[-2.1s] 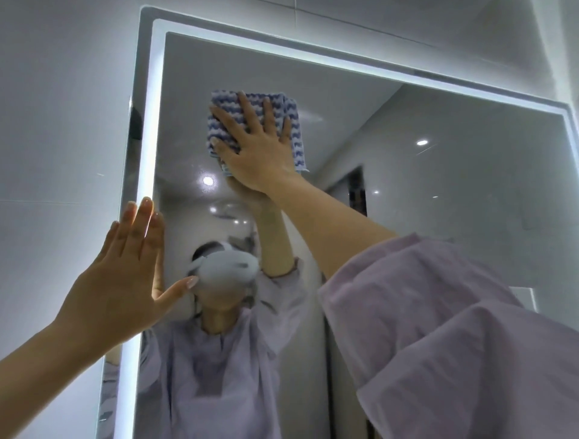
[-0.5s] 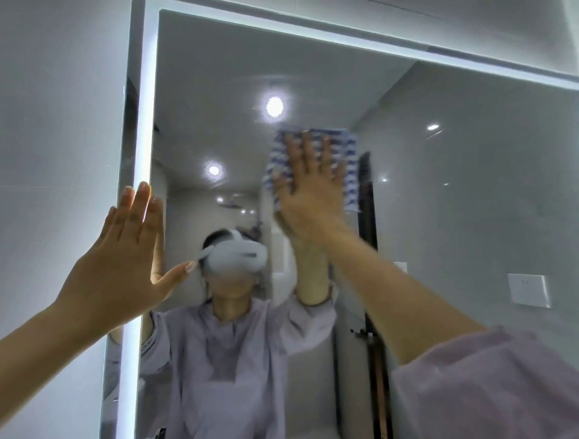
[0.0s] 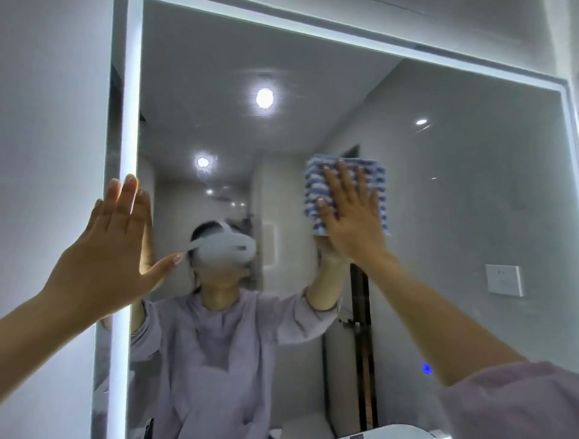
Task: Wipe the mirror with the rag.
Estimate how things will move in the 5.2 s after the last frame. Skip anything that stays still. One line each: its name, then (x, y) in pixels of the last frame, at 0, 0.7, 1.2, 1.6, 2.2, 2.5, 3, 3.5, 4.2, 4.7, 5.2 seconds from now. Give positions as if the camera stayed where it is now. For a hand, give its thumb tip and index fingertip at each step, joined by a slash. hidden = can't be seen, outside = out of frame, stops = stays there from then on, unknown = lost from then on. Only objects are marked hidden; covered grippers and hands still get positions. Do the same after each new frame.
blue and white zigzag rag: (346, 196) (303, 221) (381, 222) (392, 259) (433, 240) (421, 265) (423, 293) (402, 327) (420, 224) (377, 205) (450, 213)
left hand: (182, 254)/(140, 190) (180, 253)/(138, 185) (199, 257)/(155, 198) (353, 289)/(305, 246) (361, 313)/(315, 253) (352, 329)/(307, 261) (346, 331)/(307, 260) (347, 331)/(314, 257) (345, 331)/(307, 260) stops
right hand: (319, 199)/(328, 164) (276, 236)/(280, 195) (354, 228)/(369, 195) (365, 280)/(370, 239) (410, 255)/(407, 220) (390, 275)/(399, 240) (409, 306)/(392, 275) (377, 349)/(376, 309) (394, 223)/(405, 194) (358, 226)/(351, 193) (429, 215)/(433, 187)

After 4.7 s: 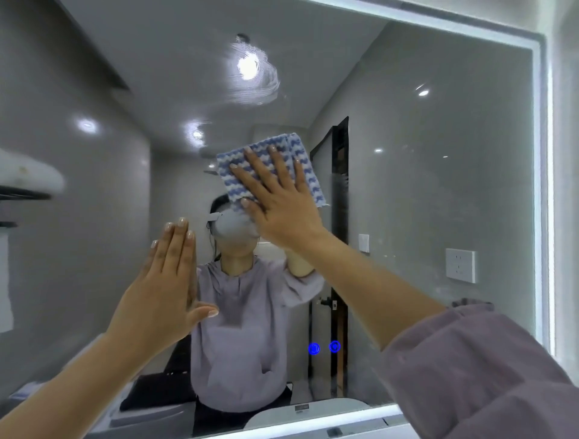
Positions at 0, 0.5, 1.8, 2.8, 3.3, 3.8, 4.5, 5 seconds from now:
blue and white zigzag rag: (271, 177) (359, 188) (331, 158) (231, 127) (334, 115) (218, 110) (359, 127) (305, 219)
right hand: (246, 199)/(242, 163) (334, 190)/(346, 159) (305, 168)/(309, 133) (202, 148)/(195, 110) (305, 114)/(319, 81) (180, 122)/(182, 81) (332, 121)/(350, 93) (280, 240)/(275, 206)

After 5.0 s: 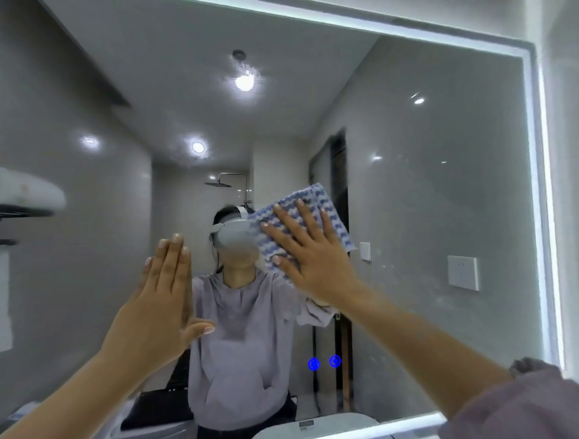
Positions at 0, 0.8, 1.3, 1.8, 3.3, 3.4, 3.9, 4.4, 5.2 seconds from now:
blue and white zigzag rag: (301, 231) (317, 259) (406, 264) (446, 263) (435, 293) (435, 292) (379, 317) (443, 314) (466, 313)
left hand: (215, 320)/(179, 254) (214, 323)/(183, 251) (220, 316)/(182, 248) (299, 305)/(253, 244) (353, 309)/(315, 250) (354, 308)/(314, 251) (361, 310)/(319, 249) (348, 310)/(315, 250) (348, 310)/(315, 250)
right hand: (277, 254)/(271, 219) (288, 268)/(298, 231) (379, 271)/(395, 235) (418, 267)/(429, 234) (411, 304)/(410, 272) (409, 299)/(414, 268) (363, 334)/(353, 302) (418, 317)/(422, 288) (445, 322)/(443, 291)

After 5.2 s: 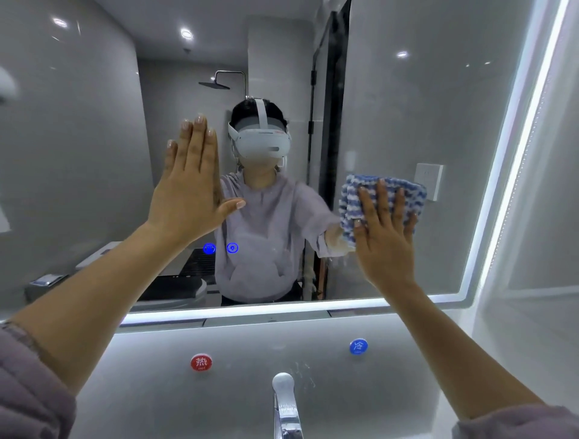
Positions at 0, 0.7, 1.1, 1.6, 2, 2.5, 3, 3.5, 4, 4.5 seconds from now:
blue and white zigzag rag: (382, 213) (295, 201) (369, 226) (287, 236) (342, 255) (261, 266) (357, 263) (296, 276) (370, 271) (353, 266)
right hand: (356, 220)/(367, 189) (270, 223)/(269, 187) (344, 231)/(353, 202) (259, 246)/(267, 213) (315, 267)/(327, 233) (232, 284)/(238, 246) (333, 272)/(344, 240) (268, 296)/(279, 258) (348, 278)/(356, 247) (328, 268)/(346, 242)

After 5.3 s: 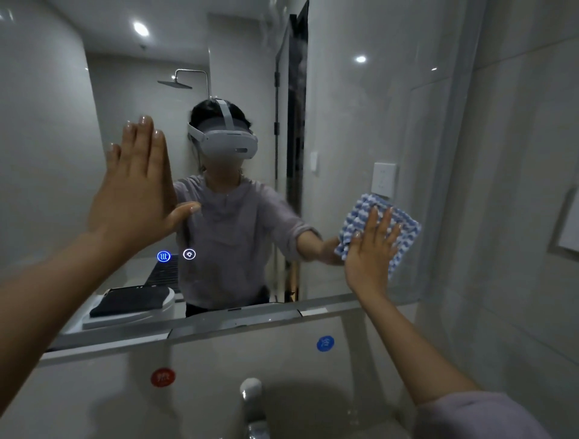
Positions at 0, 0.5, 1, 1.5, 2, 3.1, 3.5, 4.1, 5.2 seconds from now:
blue and white zigzag rag: (378, 234) (300, 215) (382, 212) (301, 209) (387, 203) (332, 268) (399, 268) (334, 265) (361, 201)
left hand: (195, 204)/(155, 130) (199, 202)/(155, 130) (199, 202)/(155, 129) (198, 204)/(155, 131) (196, 206)/(155, 131) (286, 236)/(266, 175) (284, 235)/(261, 178) (284, 234)/(263, 176) (279, 237)/(260, 177)
right hand: (359, 230)/(378, 208) (275, 232)/(278, 198) (362, 208)/(381, 184) (276, 223)/(283, 188) (362, 208)/(374, 177) (311, 296)/(307, 262) (383, 278)/(385, 250) (310, 290)/(311, 256) (343, 221)/(338, 190)

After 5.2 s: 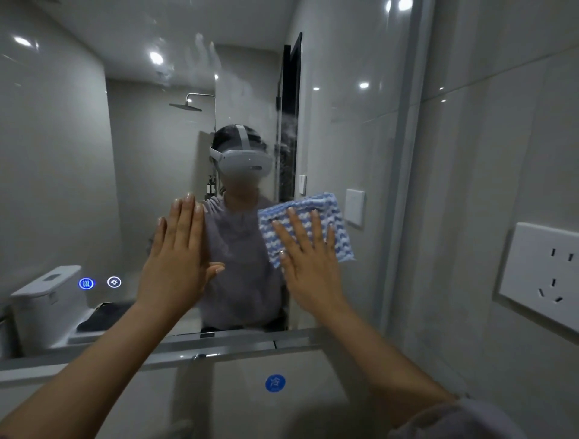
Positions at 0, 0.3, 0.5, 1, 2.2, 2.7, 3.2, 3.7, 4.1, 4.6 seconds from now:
blue and white zigzag rag: (305, 231) (376, 207) (366, 204) (294, 191) (336, 164) (333, 162) (295, 165) (258, 138) (245, 163) (327, 134)
left hand: (217, 266)/(194, 205) (217, 270)/(193, 207) (217, 269)/(194, 207) (218, 270)/(193, 205) (220, 270)/(194, 208) (218, 273)/(194, 208) (218, 270)/(195, 209) (95, 208)/(67, 157) (122, 193)/(95, 140) (123, 179)/(98, 140)
right hand: (285, 251)/(282, 220) (353, 207)/(365, 179) (339, 203)/(356, 174) (276, 214)/(268, 176) (310, 177)/(314, 143) (302, 167)/(311, 132) (266, 185)/(262, 150) (224, 143)/(235, 102) (221, 190)/(210, 155) (298, 129)/(315, 93)

